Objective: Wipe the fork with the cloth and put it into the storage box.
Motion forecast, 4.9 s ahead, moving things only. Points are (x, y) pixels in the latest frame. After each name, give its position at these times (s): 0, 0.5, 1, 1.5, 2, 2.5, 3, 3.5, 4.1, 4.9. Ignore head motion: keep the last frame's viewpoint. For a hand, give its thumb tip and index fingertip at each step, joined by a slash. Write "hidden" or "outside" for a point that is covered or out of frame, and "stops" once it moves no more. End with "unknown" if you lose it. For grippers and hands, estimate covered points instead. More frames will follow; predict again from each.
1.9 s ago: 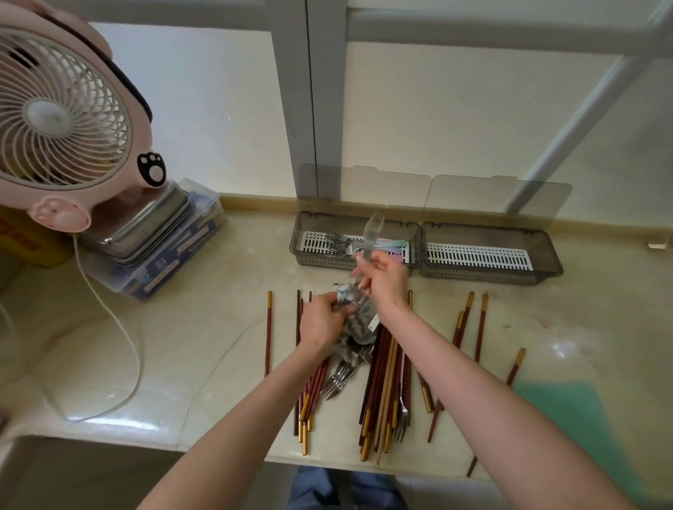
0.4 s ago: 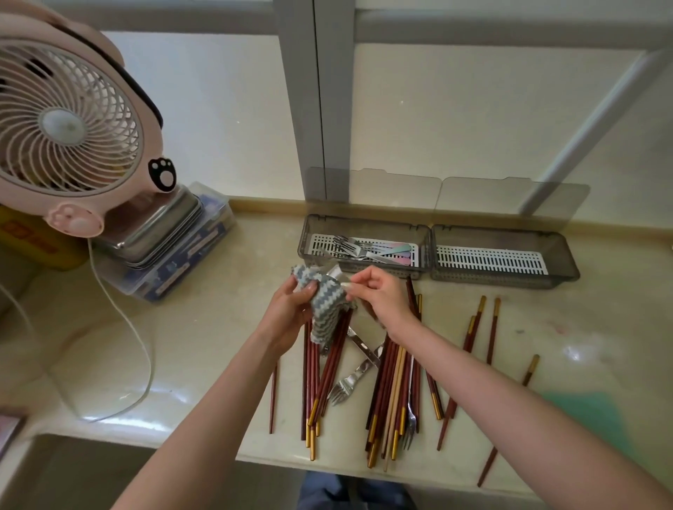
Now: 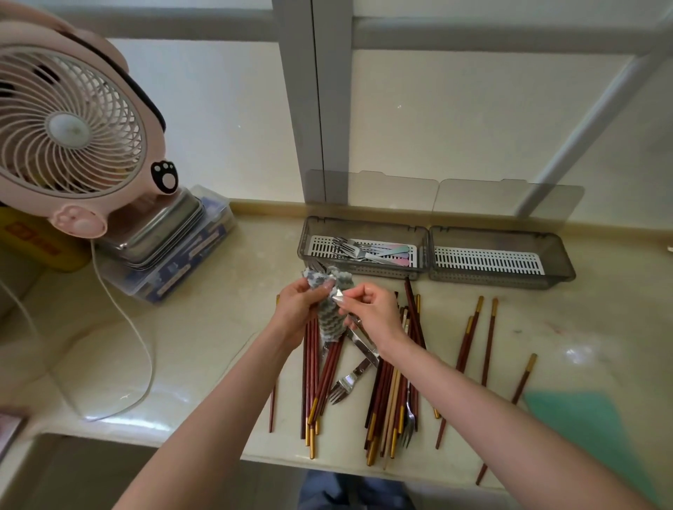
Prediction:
grey and white striped cloth: (331, 303) (323, 307) (309, 290) (320, 296) (332, 298) (356, 314) (355, 341) (342, 330) (307, 309) (338, 301)
metal fork: (341, 302) (341, 311) (340, 293) (326, 294) (332, 283) (318, 274) (353, 280) (375, 242) (371, 252) (371, 252)
metal fork: (355, 375) (355, 375) (355, 375) (355, 375) (355, 375) (355, 375) (355, 375) (355, 375) (352, 377) (351, 309)
left hand: (333, 289)/(335, 285) (338, 270)/(328, 280) (301, 255)/(301, 263) (323, 270)/(324, 281) (333, 269)/(336, 277) (359, 298)/(359, 298) (369, 323)/(356, 323) (337, 307)/(335, 308) (295, 286)/(299, 288) (339, 288)/(346, 294)
right hand: (340, 302)/(343, 303) (337, 308)/(340, 307) (338, 298)/(341, 301) (340, 325)/(336, 304) (353, 317)/(350, 307) (360, 293)/(370, 300) (362, 289)/(362, 279) (381, 246)/(374, 243) (364, 376)/(352, 364) (338, 303)/(343, 298)

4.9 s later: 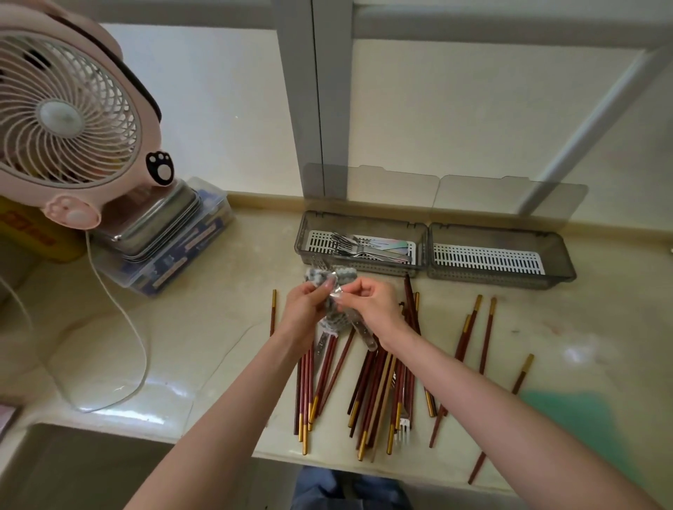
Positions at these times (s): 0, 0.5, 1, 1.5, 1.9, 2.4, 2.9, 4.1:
grey and white striped cloth: (333, 298) (321, 311) (322, 301) (326, 298) (323, 289) (339, 292) (351, 306) (302, 300)
metal fork: (345, 307) (341, 321) (357, 305) (329, 301) (330, 289) (336, 275) (347, 276) (365, 246)
left hand: (335, 284)/(341, 290) (338, 279)/(327, 291) (319, 272)/(327, 287) (326, 271)/(328, 276) (319, 259)/(323, 268) (343, 274)/(344, 281) (355, 317)/(358, 318) (277, 276)/(282, 277)
right hand: (334, 299)/(338, 295) (331, 311)/(336, 311) (349, 298)/(352, 298) (340, 320)/(334, 295) (348, 329)/(341, 299) (336, 330)/(348, 309) (345, 324)/(347, 302) (367, 249)/(363, 244)

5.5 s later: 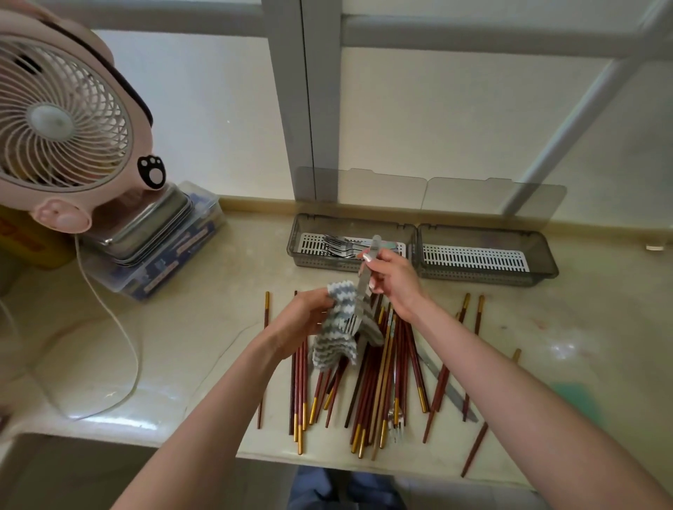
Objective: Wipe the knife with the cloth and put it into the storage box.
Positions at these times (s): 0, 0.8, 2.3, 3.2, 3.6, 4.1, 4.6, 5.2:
grey and white striped cloth: (342, 326) (340, 349) (324, 292) (343, 310) (328, 305) (266, 282) (265, 295) (273, 301)
metal fork: (364, 284) (360, 274) (324, 281) (338, 254) (372, 221) (362, 250) stops
left hand: (335, 304)/(349, 305) (353, 316)/(350, 324) (327, 263)/(327, 266) (352, 292)/(342, 288) (329, 279)/(323, 282) (247, 252)/(249, 251) (244, 265)/(246, 268) (258, 273)/(261, 275)
right hand: (367, 262)/(360, 259) (358, 256)/(353, 254) (335, 309)/(337, 305) (354, 272)/(352, 261) (370, 227)/(364, 223) (323, 313)/(312, 314) (329, 326)/(320, 322) (332, 330)/(317, 324)

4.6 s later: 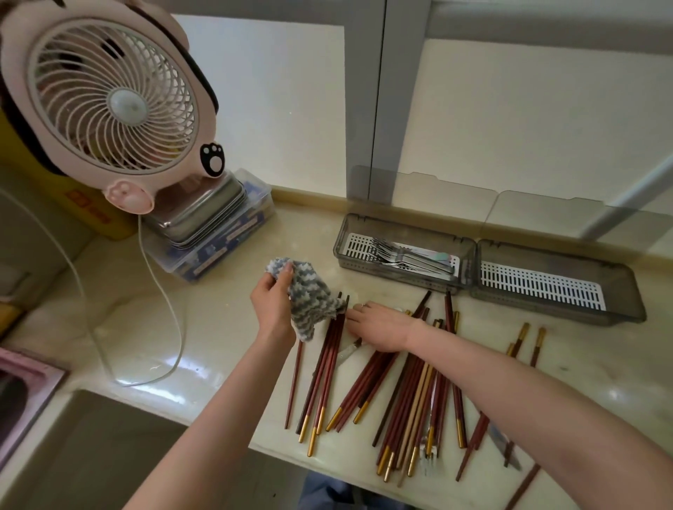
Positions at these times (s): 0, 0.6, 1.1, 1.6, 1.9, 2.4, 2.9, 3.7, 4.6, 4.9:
grey and white striped cloth: (308, 298) (316, 305) (337, 299) (370, 294) (368, 298) (370, 296) (358, 286) (352, 282) (360, 289) (363, 286)
metal table knife: (352, 348) (360, 344) (378, 314) (399, 322) (396, 328) (392, 326) (401, 307) (388, 312) (391, 311) (411, 305)
left hand: (291, 265)/(293, 268) (304, 274)/(307, 277) (319, 273)/(337, 272) (369, 281)/(376, 272) (375, 271)/(371, 276) (372, 278)/(375, 281) (346, 263)/(362, 267) (361, 247)/(355, 254) (369, 255)/(361, 261) (367, 263)/(374, 270)
right hand: (368, 335)/(359, 329) (371, 340)/(356, 330) (396, 313)/(380, 306) (384, 312)/(392, 308) (378, 324)/(386, 320) (379, 323)/(387, 323) (395, 313)/(397, 316) (389, 319)/(391, 327) (384, 318)/(392, 318) (400, 309)/(413, 316)

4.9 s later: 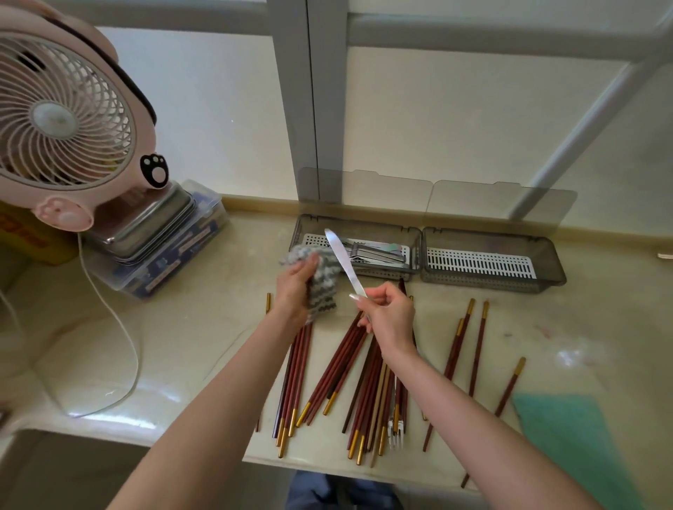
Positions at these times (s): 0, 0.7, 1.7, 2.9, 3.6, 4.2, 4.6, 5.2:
grey and white striped cloth: (318, 280) (335, 296) (314, 304) (341, 316) stops
metal table knife: (359, 289) (333, 264) (361, 247) (367, 249) stops
metal table knife: (439, 383) (439, 383) (439, 383) (427, 360) (425, 355) (416, 352) (423, 378) (424, 386)
left hand: (319, 258)/(327, 263) (344, 274)/(345, 277) (309, 277)/(310, 277) (339, 292)/(342, 291) stops
right hand: (354, 298)/(366, 302) (345, 309)/(350, 298) (373, 244)/(373, 224) (413, 348)/(421, 335) (406, 343)/(407, 327) (394, 344)/(405, 321) (415, 336)/(416, 316) (432, 365)/(419, 350)

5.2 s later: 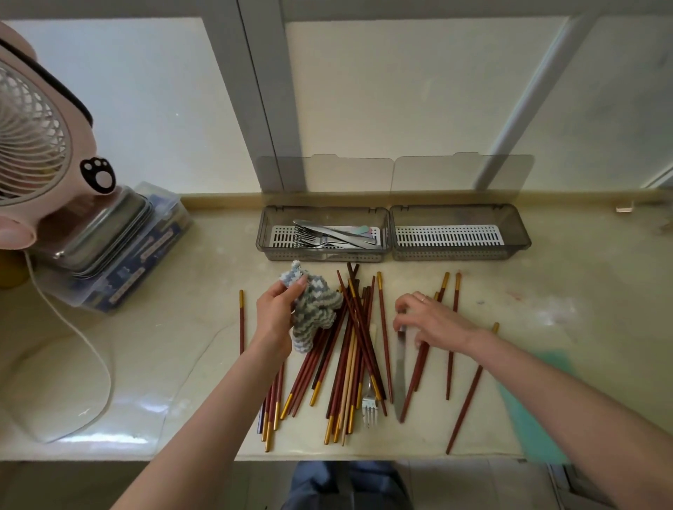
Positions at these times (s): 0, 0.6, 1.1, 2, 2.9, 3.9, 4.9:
grey and white striped cloth: (312, 304) (317, 305) (319, 305) (317, 283) (312, 266) (315, 307) (302, 293)
metal table knife: (401, 363) (411, 370) (395, 288) (340, 306) (313, 260) (345, 190) (313, 238)
left hand: (308, 283)/(311, 283) (311, 284)/(312, 283) (302, 289)/(314, 284) (319, 249)/(313, 258) (314, 245)/(318, 250) (314, 289)/(310, 291) (284, 283)/(288, 273)
right hand: (410, 341)/(396, 328) (419, 354)/(403, 343) (398, 301)/(394, 295) (338, 313)/(347, 319) (331, 315)/(322, 283) (345, 205)/(341, 199) (374, 296)/(371, 294)

